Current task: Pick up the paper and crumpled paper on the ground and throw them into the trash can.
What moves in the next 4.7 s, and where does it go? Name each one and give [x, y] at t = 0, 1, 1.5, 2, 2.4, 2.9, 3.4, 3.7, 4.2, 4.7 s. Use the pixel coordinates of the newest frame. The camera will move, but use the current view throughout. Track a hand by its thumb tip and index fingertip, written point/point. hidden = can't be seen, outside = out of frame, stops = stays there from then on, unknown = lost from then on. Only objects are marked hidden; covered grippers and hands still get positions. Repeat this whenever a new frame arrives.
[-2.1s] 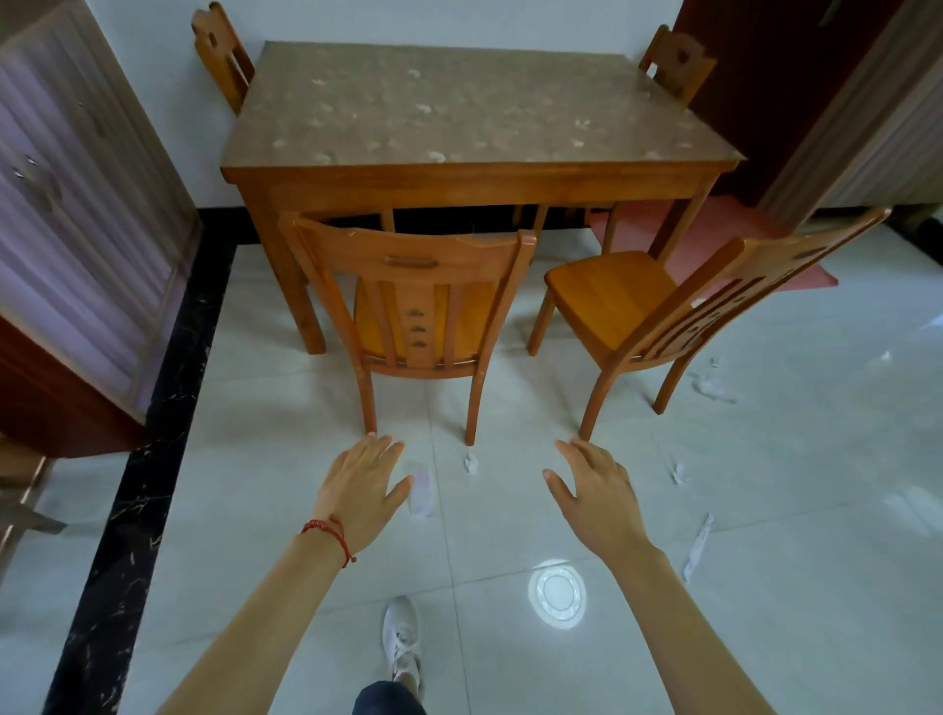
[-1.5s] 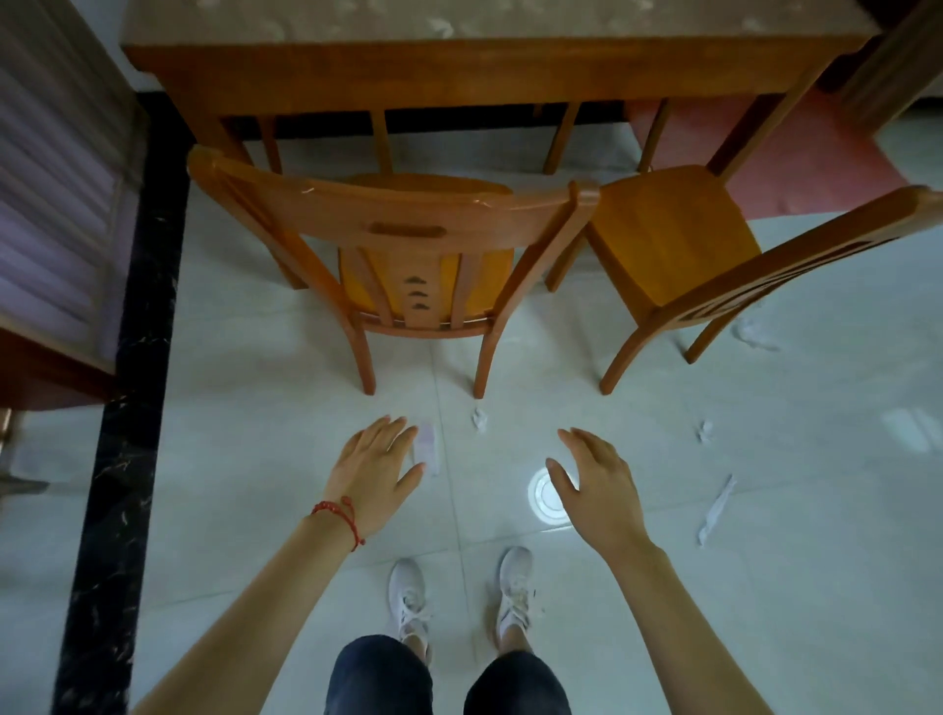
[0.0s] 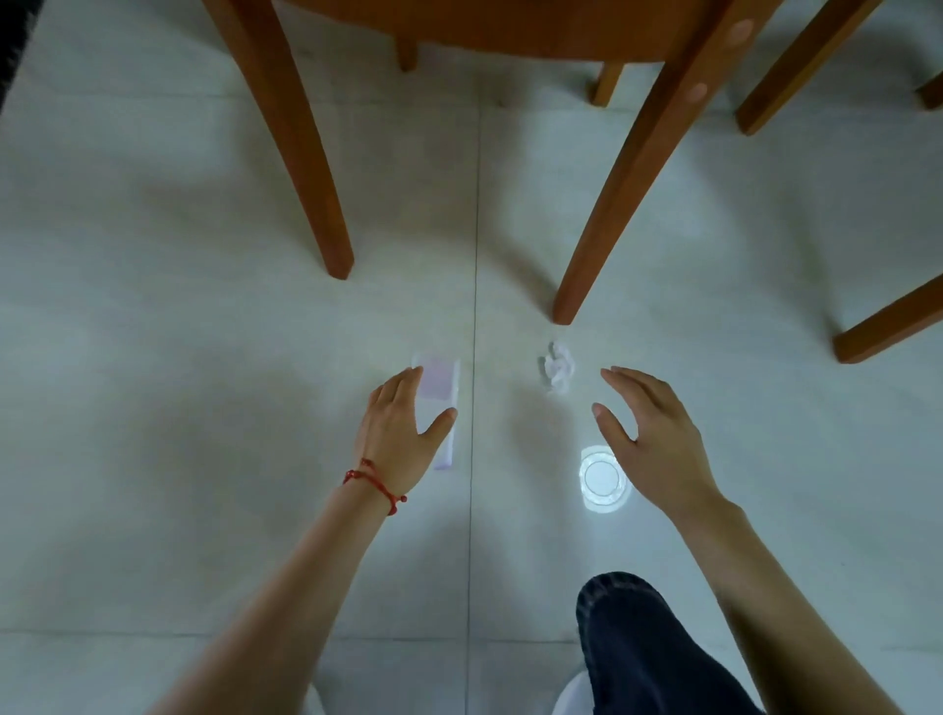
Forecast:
translucent pinkish-white paper sheet: [439, 405] [442, 403] [438, 411] [406, 417] [223, 416] hidden hidden hidden hidden hidden
crumpled white paper ball: [557, 367] [558, 365] [544, 368] [575, 386] [691, 262] hidden hidden hidden hidden hidden
left hand: [449, 408]/[417, 364] [429, 396]/[422, 396] [428, 404]/[420, 403] [386, 406]/[380, 404] [132, 385]/[149, 375] unknown
right hand: [597, 410]/[604, 377] [535, 378]/[557, 346] [541, 369]/[540, 366] [557, 380]/[566, 398] [636, 272]/[662, 292] unknown

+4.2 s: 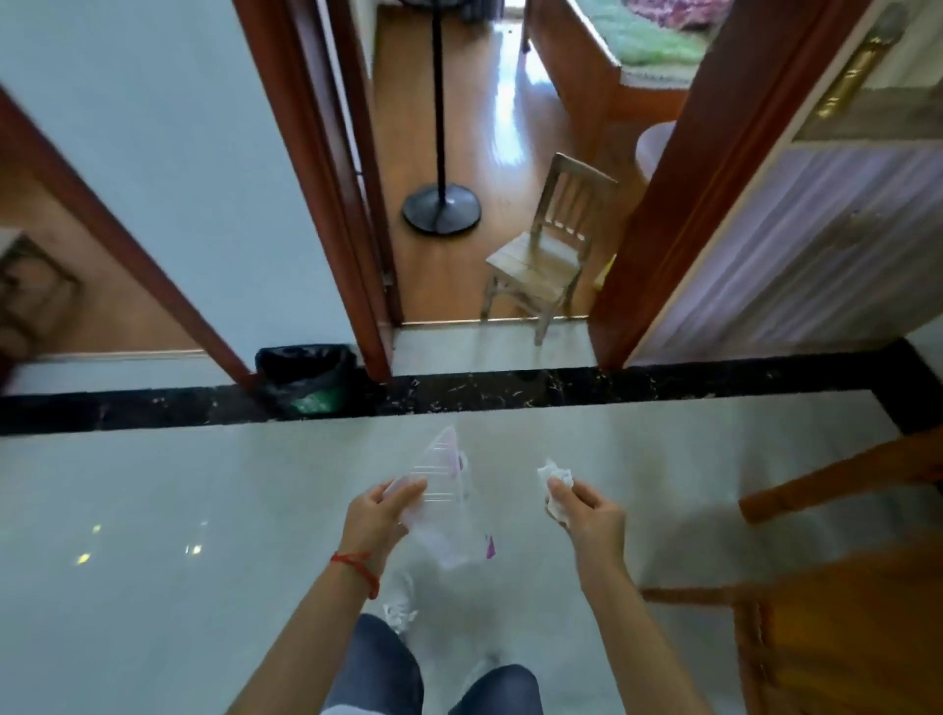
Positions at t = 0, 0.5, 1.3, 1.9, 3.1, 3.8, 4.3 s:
translucent pinkish-white paper sheet: [445, 500] [294, 518] [227, 430] [260, 403] [319, 371] stops
crumpled white paper ball: [556, 485] [358, 469] [258, 346] [288, 314] [299, 331] [278, 336] [244, 325]
left hand: [424, 484]/[423, 485] [216, 519]/[224, 515] [140, 380]/[148, 384] [204, 339]/[209, 344] [252, 344]/[249, 351] [236, 352]/[233, 357] [225, 342]/[224, 349]
right hand: [547, 480]/[551, 475] [350, 466]/[354, 480] [259, 352]/[266, 359] [288, 321]/[291, 325] [302, 338]/[294, 337] [281, 332]/[289, 346] [267, 329]/[282, 322]

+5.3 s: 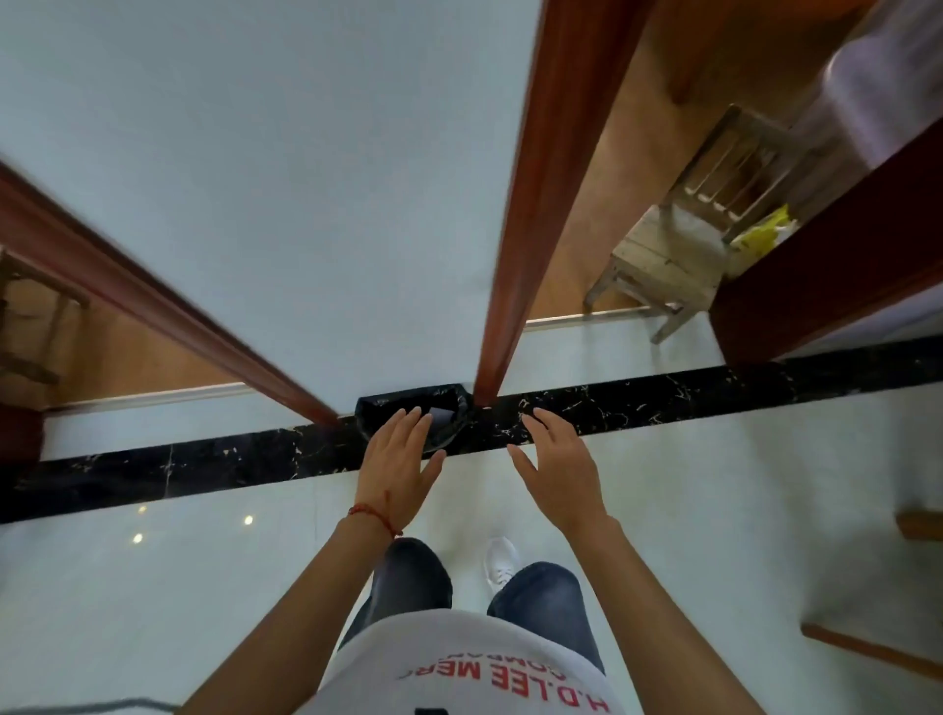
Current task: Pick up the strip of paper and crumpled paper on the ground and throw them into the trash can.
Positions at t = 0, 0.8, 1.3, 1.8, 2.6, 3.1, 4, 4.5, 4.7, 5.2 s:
left hand: [446, 446]/[426, 420] [607, 632]/[598, 553] outside outside outside outside outside outside outside outside
right hand: [512, 448]/[526, 429] outside/[695, 709] outside outside outside outside outside outside outside outside

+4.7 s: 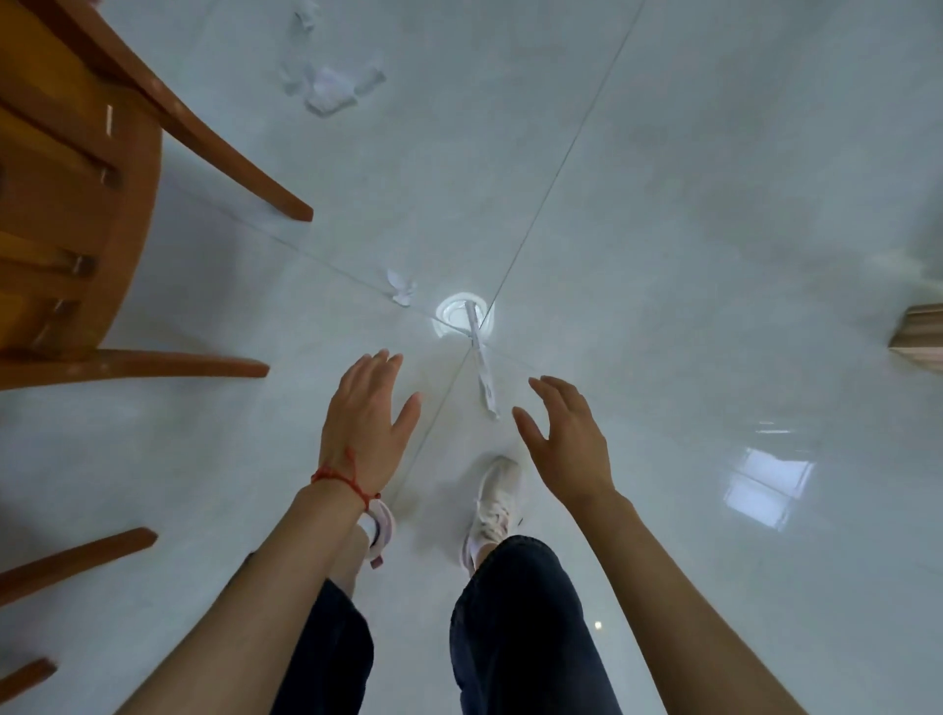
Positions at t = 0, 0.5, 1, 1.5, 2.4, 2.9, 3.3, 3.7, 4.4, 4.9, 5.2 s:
small crumpled white paper scrap: [399, 288] [399, 288] [403, 287] [410, 307] [430, 327] [428, 336] [407, 337] [305, 340] outside outside outside
long white paper strip: [482, 358] [482, 358] [482, 358] [482, 366] [478, 357] [506, 350] [497, 356] [459, 385] [131, 336] outside hidden
left hand: [413, 391]/[395, 354] [418, 332]/[404, 314] [411, 290]/[391, 268] [415, 304]/[412, 302] [435, 323]/[429, 324] [435, 331]/[427, 331] [411, 333]/[405, 333] [309, 322]/[305, 332] outside outside unknown
right hand: [519, 407]/[533, 376] [494, 350]/[502, 330] [481, 344]/[490, 330] [477, 347]/[485, 335] [472, 343]/[472, 341] [499, 336]/[499, 337] [489, 337]/[490, 342] [442, 333]/[444, 350] outside/[28, 222] unknown

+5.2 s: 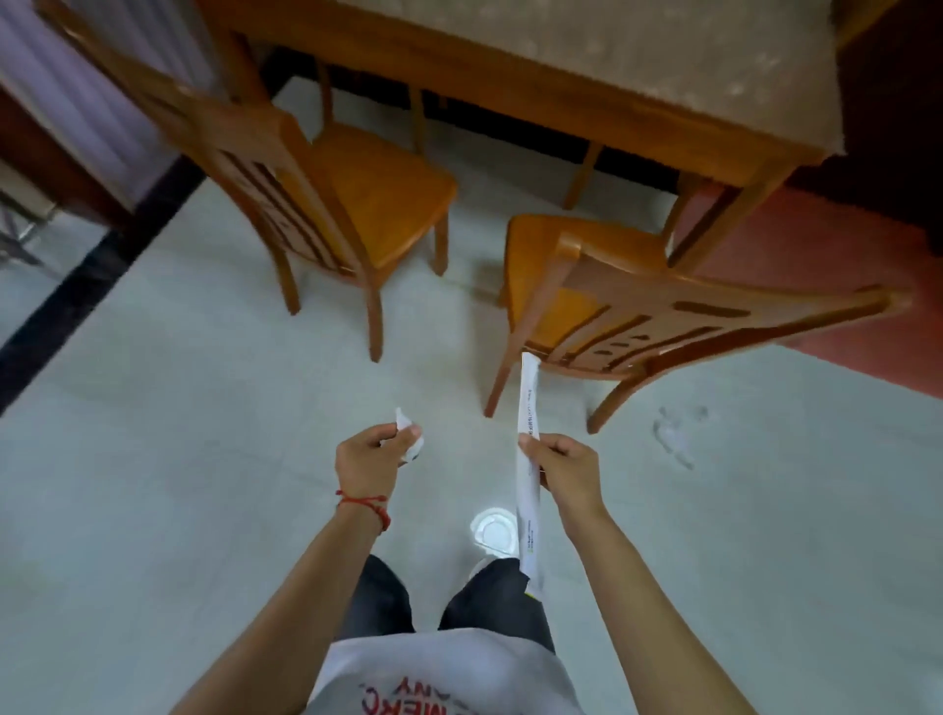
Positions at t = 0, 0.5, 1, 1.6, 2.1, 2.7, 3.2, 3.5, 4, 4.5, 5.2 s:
small crumpled white paper scrap: [408, 436] [18, 583] outside outside outside outside outside outside outside stops
long white paper strip: [529, 472] [269, 482] [37, 530] outside outside outside outside outside outside outside outside
left hand: [419, 427]/[418, 432] [62, 549]/[53, 557] outside outside outside outside outside outside outside outside outside
right hand: [519, 438]/[521, 448] [168, 483]/[181, 493] outside outside outside outside outside outside outside outside outside

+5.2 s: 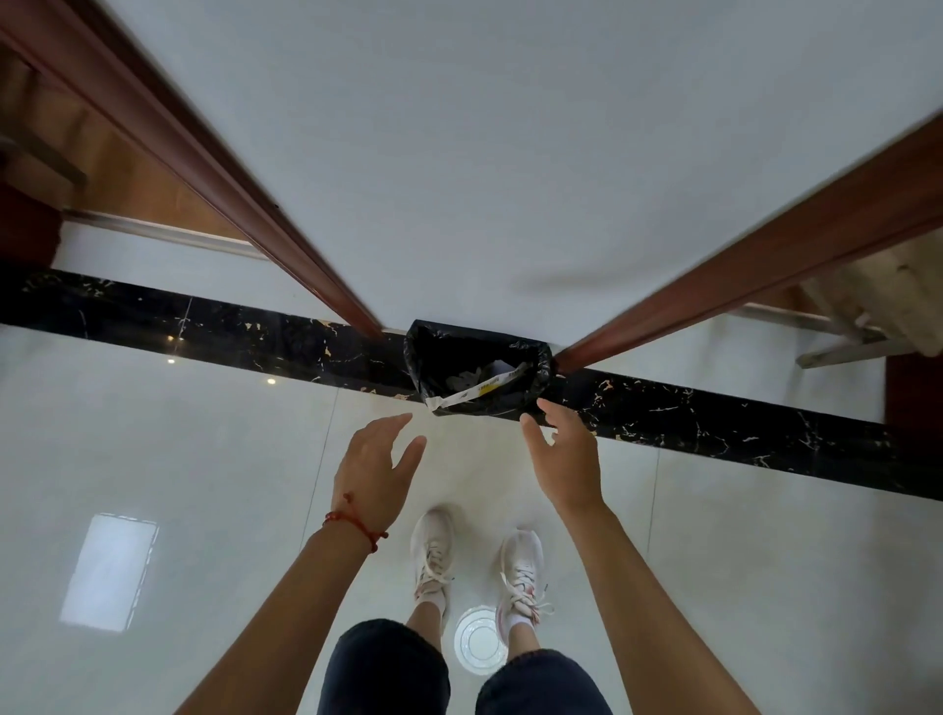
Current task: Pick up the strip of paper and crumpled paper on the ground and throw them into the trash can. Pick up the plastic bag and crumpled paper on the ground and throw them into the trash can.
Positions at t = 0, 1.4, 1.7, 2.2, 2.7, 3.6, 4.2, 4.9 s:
left hand: [418, 438]/[406, 415] [814, 687]/[707, 474] outside/[809, 652] outside unknown
right hand: [526, 416]/[538, 398] outside/[904, 686] outside outside unknown

